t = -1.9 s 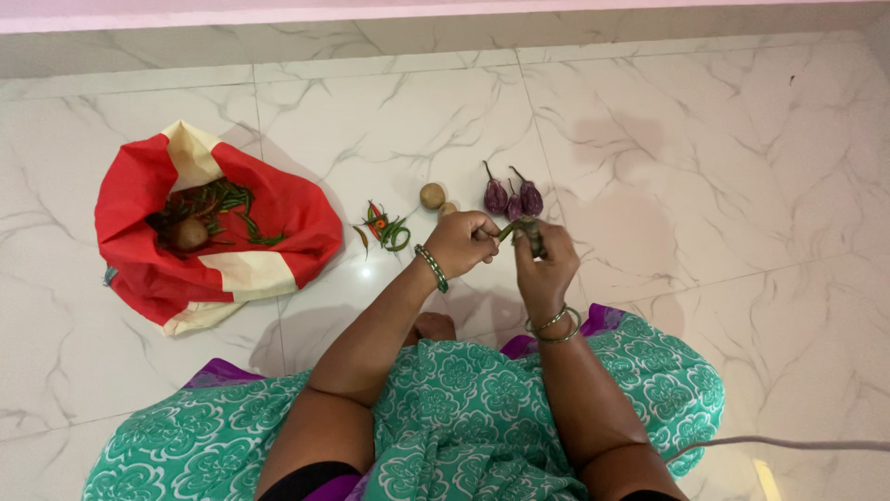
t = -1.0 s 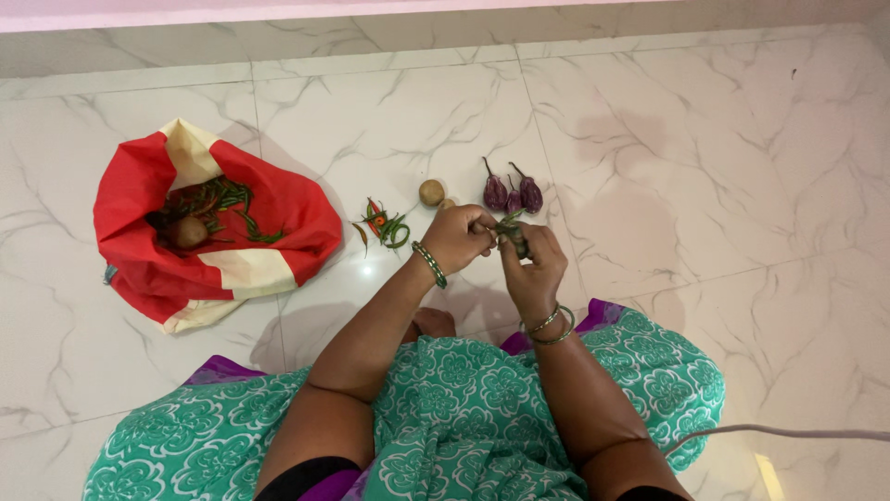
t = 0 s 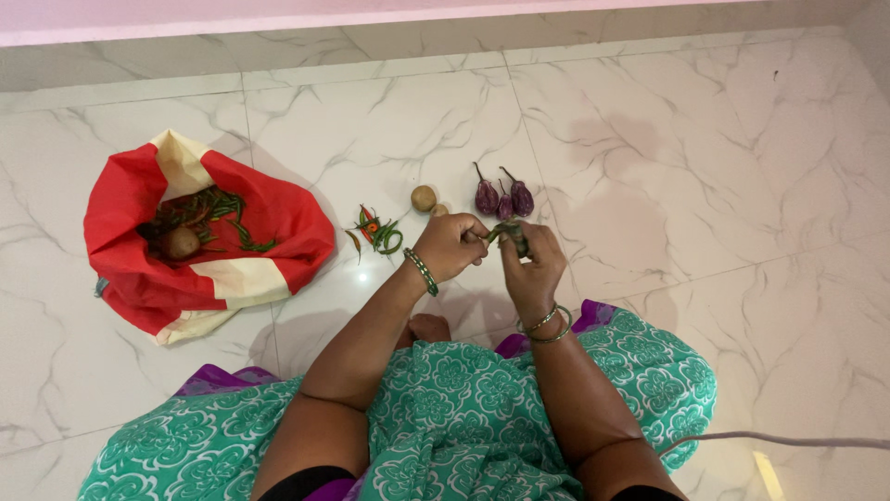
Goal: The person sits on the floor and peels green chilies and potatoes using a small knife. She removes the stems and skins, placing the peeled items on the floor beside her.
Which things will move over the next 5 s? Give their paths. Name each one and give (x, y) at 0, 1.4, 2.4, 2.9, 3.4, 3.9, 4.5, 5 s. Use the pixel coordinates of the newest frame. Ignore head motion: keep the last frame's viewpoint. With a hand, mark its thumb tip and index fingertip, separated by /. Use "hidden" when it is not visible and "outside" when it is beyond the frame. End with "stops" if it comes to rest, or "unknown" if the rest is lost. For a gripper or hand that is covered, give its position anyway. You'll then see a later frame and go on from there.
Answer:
right hand: (506, 235)/(513, 222) (499, 242)/(505, 230) (495, 243)/(499, 232) (493, 242)/(496, 229) (497, 243)/(501, 230) (506, 232)/(512, 221) (510, 232)/(509, 217) (514, 230)/(516, 217)

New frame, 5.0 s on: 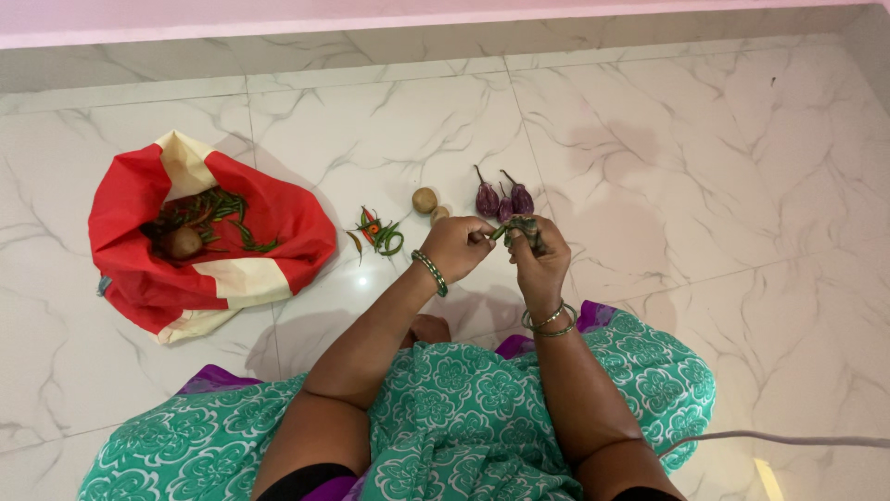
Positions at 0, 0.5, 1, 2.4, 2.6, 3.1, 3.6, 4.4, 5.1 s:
small dark patterned cloth: (527, 231) (508, 239) (497, 247) (510, 236) (525, 228) (510, 232) (495, 240) (516, 231) (525, 228)
left hand: (493, 244)/(493, 238) (481, 241)/(488, 236) (480, 242)/(484, 236) (485, 243)/(486, 238) (488, 246)/(487, 243) (479, 243)/(479, 238) (473, 237)/(473, 232) (484, 245)/(483, 242) (489, 251)/(486, 249)
right hand: (514, 230)/(517, 218) (500, 238)/(503, 224) (490, 245)/(494, 233) (503, 236)/(508, 225) (512, 225)/(520, 214) (500, 232)/(505, 220) (486, 238)/(491, 226) (505, 229)/(511, 216) (513, 226)/(519, 215)

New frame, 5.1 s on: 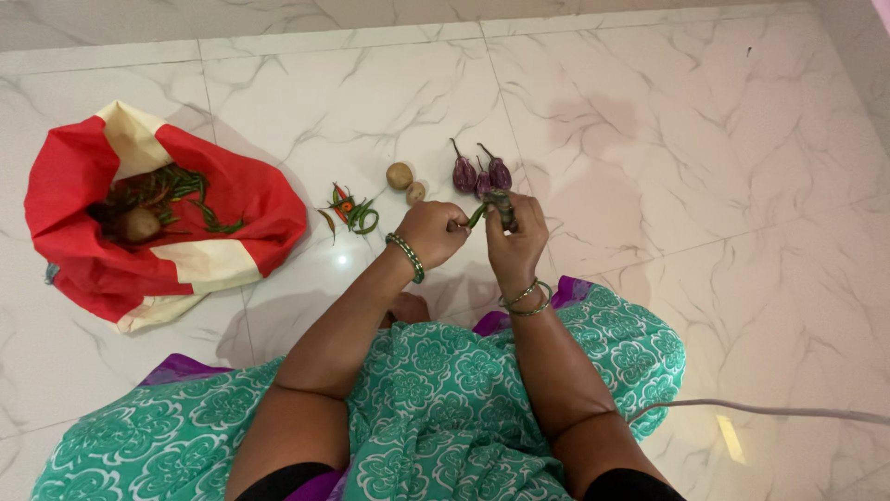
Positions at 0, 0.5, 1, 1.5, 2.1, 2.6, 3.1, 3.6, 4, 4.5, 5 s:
small dark patterned cloth: (503, 209) (488, 217) (497, 216) (473, 227) (487, 221) (492, 218) (478, 227) (503, 211) (472, 230) (498, 211) (493, 220)
right hand: (491, 206)/(498, 195) (478, 216)/(483, 202) (488, 218)/(493, 204) (464, 228)/(468, 217) (477, 220)/(481, 208) (482, 216)/(487, 206) (469, 228)/(472, 214) (492, 211)/(500, 197) (463, 229)/(467, 217) (485, 212)/(491, 200) (482, 218)/(487, 208)

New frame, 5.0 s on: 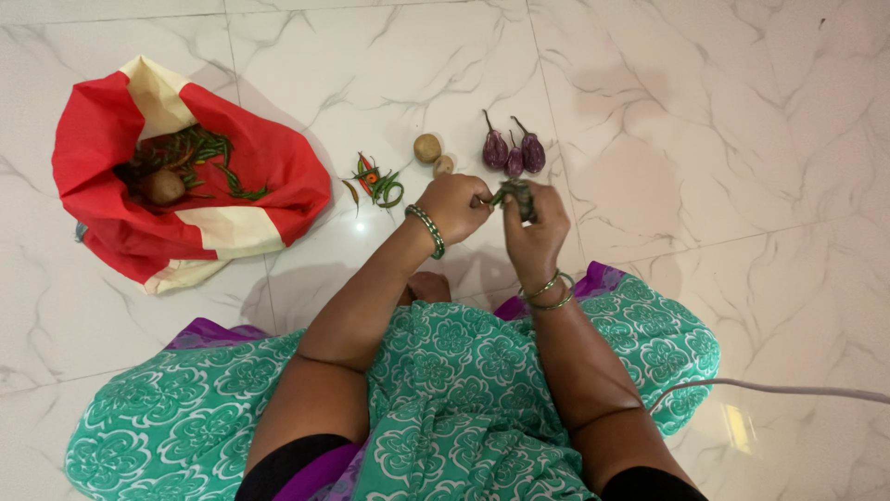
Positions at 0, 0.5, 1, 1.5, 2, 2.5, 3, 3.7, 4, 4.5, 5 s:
small dark patterned cloth: (521, 198) (511, 202) (538, 190) (505, 206) (534, 192) (515, 199) (522, 198) (538, 191) (514, 201) (529, 193) (513, 202)
right hand: (509, 195)/(516, 185) (499, 201)/(506, 189) (525, 187)/(533, 175) (496, 204)/(501, 193) (521, 188)/(529, 177) (505, 197)/(511, 186) (508, 196)/(515, 185) (526, 188)/(533, 177) (504, 199)/(511, 186) (518, 192)/(526, 179) (501, 199)/(509, 190)

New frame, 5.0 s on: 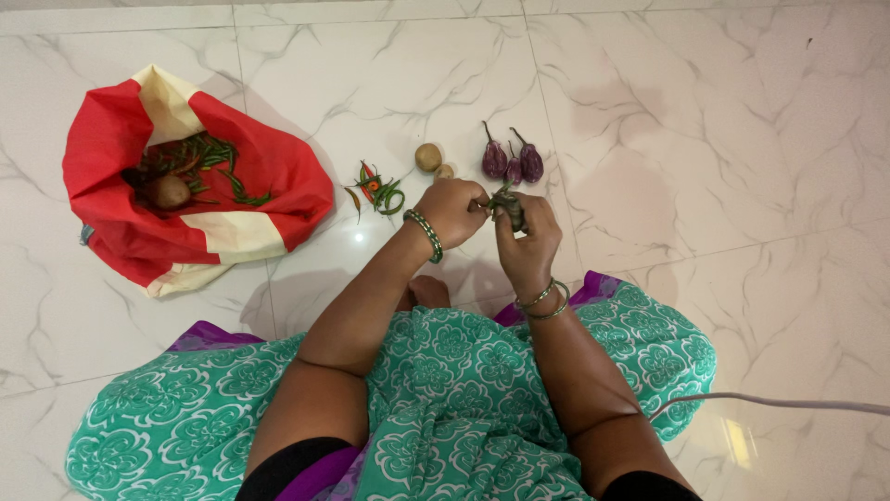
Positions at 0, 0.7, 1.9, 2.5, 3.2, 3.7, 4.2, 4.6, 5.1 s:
small dark patterned cloth: (512, 210) (527, 203) (512, 208) (520, 206) (503, 212) (519, 204) (503, 210) (524, 198) (509, 207)

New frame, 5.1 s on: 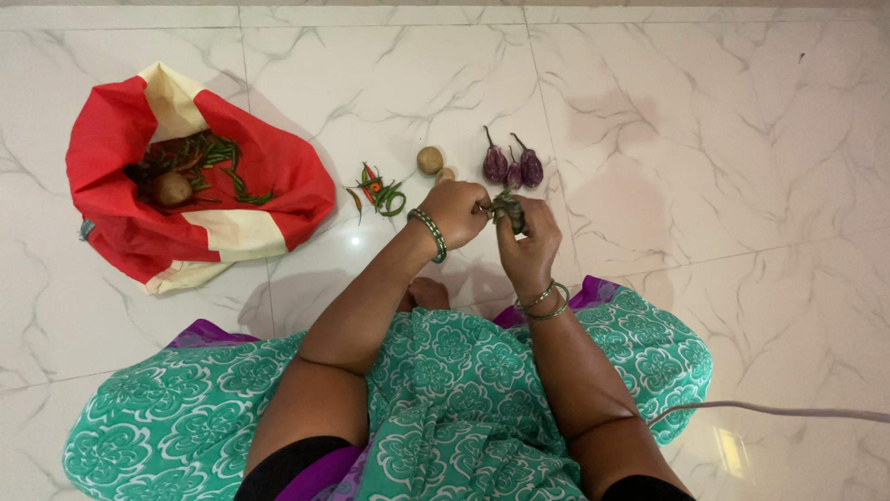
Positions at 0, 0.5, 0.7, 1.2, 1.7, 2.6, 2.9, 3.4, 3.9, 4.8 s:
green chili: (495, 203) (499, 205) (496, 196) (500, 205) (495, 191) (496, 196) (496, 204) (496, 200) (379, 165) (366, 205)
small dark patterned cloth: (512, 212) (519, 209) (504, 217) (526, 206) (501, 217) (509, 214) (515, 210) (533, 196) (544, 187) (540, 192)
left hand: (489, 214)/(486, 212) (490, 214)/(488, 212) (482, 210)/(483, 205) (491, 219)/(487, 218) (479, 209)/(481, 202) (483, 212)/(480, 209) (488, 215)/(485, 212) (483, 212)/(481, 211) (376, 181)/(365, 181) (351, 174)/(344, 177)
right hand: (503, 211)/(509, 199) (507, 207)/(514, 197) (494, 214)/(501, 203) (512, 204)/(522, 190) (496, 217)/(498, 205) (503, 212)/(507, 199) (508, 209)/(512, 195) (523, 193)/(530, 183) (534, 188)/(539, 178) (527, 193)/(535, 182)

